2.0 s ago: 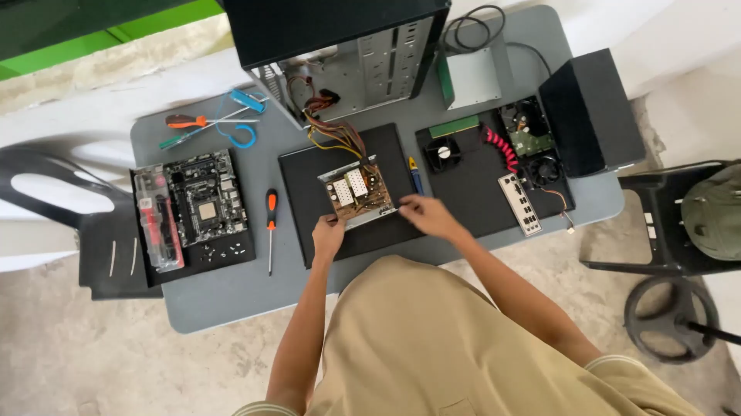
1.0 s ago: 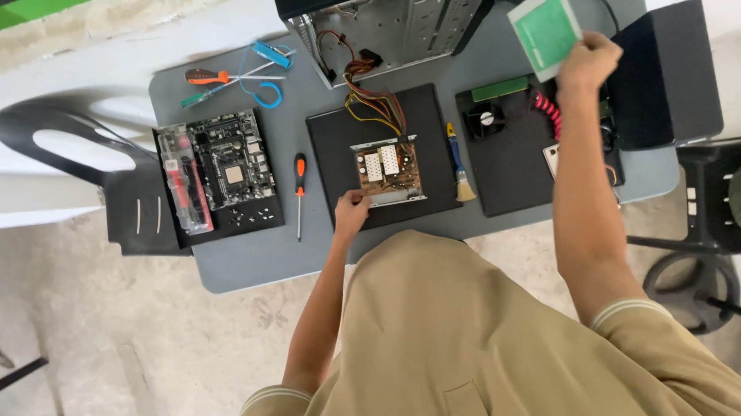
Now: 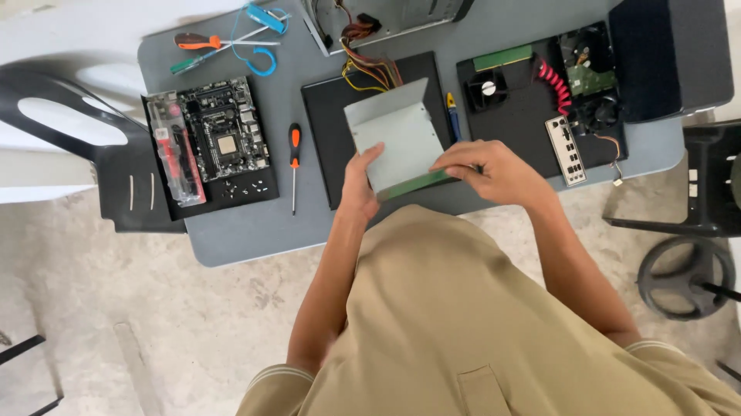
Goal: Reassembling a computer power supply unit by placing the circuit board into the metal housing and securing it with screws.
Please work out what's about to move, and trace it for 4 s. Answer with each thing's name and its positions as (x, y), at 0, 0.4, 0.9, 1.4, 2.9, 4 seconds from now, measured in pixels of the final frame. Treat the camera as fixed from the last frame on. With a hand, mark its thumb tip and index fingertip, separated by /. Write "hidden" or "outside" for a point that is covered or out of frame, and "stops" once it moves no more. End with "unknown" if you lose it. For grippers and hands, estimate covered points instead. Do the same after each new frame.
metal cover with green label: (396, 141) outside hidden hidden hidden hidden
small black cooling fan: (487, 89) (487, 89) (487, 89) (487, 89) (419, 136) (395, 159)
left hand: (386, 137)/(379, 131) outside outside outside/(412, 13) (419, 144)/(410, 125) (381, 169)/(387, 164)
right hand: (450, 169)/(432, 168) (537, 69)/(528, 68) (491, 145)/(488, 146) (480, 142)/(476, 149) (438, 154)/(447, 126) (403, 170)/(401, 158)

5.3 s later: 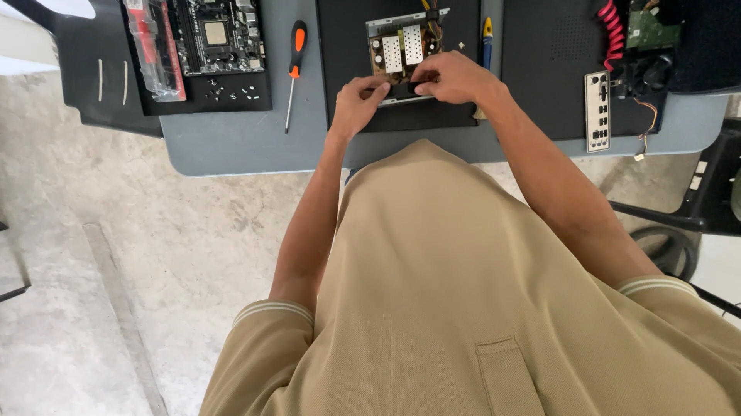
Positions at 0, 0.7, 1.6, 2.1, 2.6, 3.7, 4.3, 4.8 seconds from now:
power supply housing with circuit board and wires: (405, 55) (405, 49) (405, 48) (402, 49) (417, 83) (421, 81) stops
left hand: (387, 84)/(389, 82) (378, 98)/(379, 81) (384, 104)/(385, 82) (385, 100)/(388, 87) (412, 93)/(398, 74) (407, 80)/(405, 52) (403, 78)/(403, 45) (404, 74)/(406, 48)
right hand: (415, 90)/(410, 83) (413, 83)/(405, 72) (414, 84)/(401, 80) (425, 96)/(402, 78) (432, 84)/(412, 73) (424, 55)/(413, 60) (422, 67)/(409, 62) (423, 64)/(412, 61)

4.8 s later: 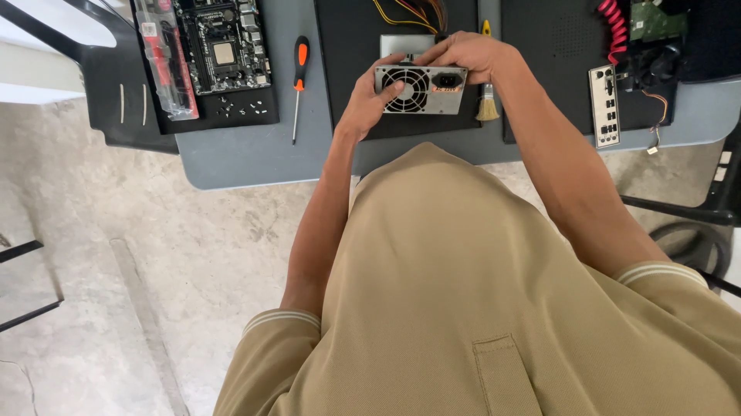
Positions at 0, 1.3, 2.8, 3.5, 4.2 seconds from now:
power supply housing with circuit board and wires: (421, 86) (422, 81) (424, 80) (426, 73) (409, 46)
small black cooling fan: (404, 90) (407, 83) (410, 84) (412, 77) (401, 49)
left hand: (404, 80)/(405, 55) (402, 75)/(405, 55) (408, 69)/(411, 54) (414, 66)/(410, 53) (384, 33)/(384, 24)
right hand: (423, 70)/(413, 67) (429, 82)/(415, 61) (432, 81)/(419, 61) (358, 15)/(351, 9) (282, 90)/(283, 103)

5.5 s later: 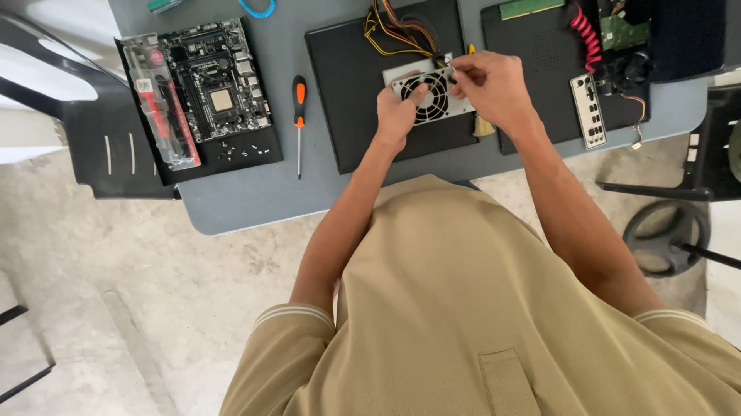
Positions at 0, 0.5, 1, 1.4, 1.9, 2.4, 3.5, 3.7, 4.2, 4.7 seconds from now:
power supply housing with circuit board and wires: (431, 95) (428, 94) (428, 94) (425, 93) (425, 92) (425, 92) (424, 90) (423, 90) (452, 80) (430, 88)
orange and black screwdriver: (300, 118) (300, 118) (300, 118) (300, 118) (300, 118) (300, 118) (300, 118) (300, 118) (300, 118) (317, 128)
small silver screw: (450, 67) (438, 71) (437, 73) (435, 71) (436, 71) (435, 70) (433, 69) (432, 68) hidden hidden
left hand: (424, 82)/(421, 73) (423, 84)/(413, 76) (421, 82)/(416, 78) (421, 80)/(417, 71) (420, 80)/(417, 70) (419, 80)/(415, 70) (419, 79)/(415, 70) (418, 78)/(412, 72) (417, 76)/(404, 89) (372, 80)/(363, 93)
right hand: (455, 73)/(451, 64) (449, 68)/(439, 69) (441, 70)/(441, 70) (438, 69)/(438, 67) (438, 68)/(438, 63) (436, 65)/(437, 66) (438, 60)/(444, 69) (435, 57)/(446, 67) (359, 86)/(353, 70) (320, 112)/(310, 111)

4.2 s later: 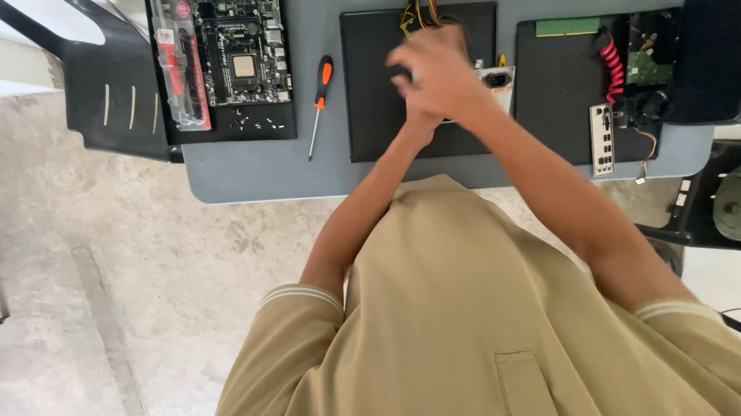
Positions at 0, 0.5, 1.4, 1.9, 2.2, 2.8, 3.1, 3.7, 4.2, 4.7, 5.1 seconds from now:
power supply housing with circuit board and wires: (491, 90) (476, 95) (462, 114) (468, 111) stops
small black cooling fan: (459, 96) (465, 93) (451, 118) (455, 114) stops
orange and black screwdriver: (321, 99) (339, 116) (560, 48) (558, 109) (550, 107) (541, 109) (531, 112) (527, 106) (529, 103) (534, 95) (536, 104)
left hand: (457, 80)/(442, 91) (419, 76)/(405, 89) (449, 104)/(417, 115) (457, 101)/(413, 98) (458, 100)/(414, 98) (458, 99)/(416, 98) (458, 98)/(415, 97) (456, 97)/(415, 96) (458, 98)/(419, 96) (459, 97)/(422, 95) (464, 106)/(429, 94)
right hand: (397, 81)/(393, 63) (345, 101)/(335, 98) (590, 42)/(590, 13) (555, 106)/(587, 79) (546, 106)/(573, 79) (538, 110)/(556, 85) (538, 117)/(536, 91) (524, 93)/(559, 79) (534, 107)/(561, 81) (545, 78)/(600, 74) (570, 108)/(568, 76)

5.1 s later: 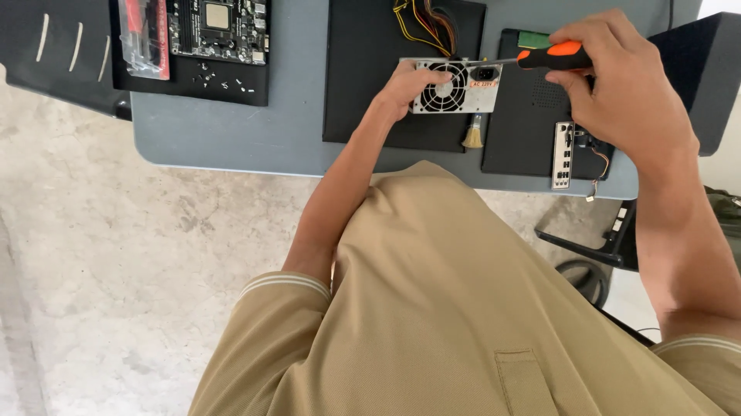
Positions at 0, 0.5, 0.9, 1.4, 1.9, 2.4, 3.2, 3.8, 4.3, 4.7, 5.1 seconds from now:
orange and black screwdriver: (528, 59) (529, 68) (523, 64) (518, 67) (525, 72) (532, 69) (514, 125) (506, 137) (504, 132) stops
left hand: (451, 75)/(417, 64) (461, 82)/(430, 74) (462, 83)/(437, 77) (463, 82)/(426, 72) (465, 80)/(432, 72) (464, 80)/(430, 69) (442, 66)/(431, 72) (253, 92)/(253, 89) (364, 63)/(365, 57) (421, 53)/(419, 47) (422, 54)/(420, 53)
right hand: (556, 74)/(559, 38) (539, 73)/(584, 59) (531, 79)/(557, 51) (528, 80)/(541, 57) (534, 73)/(565, 59) (539, 67)/(570, 48) (481, 74)/(494, 87) (478, 90)/(489, 95) (477, 81)/(487, 91) stops

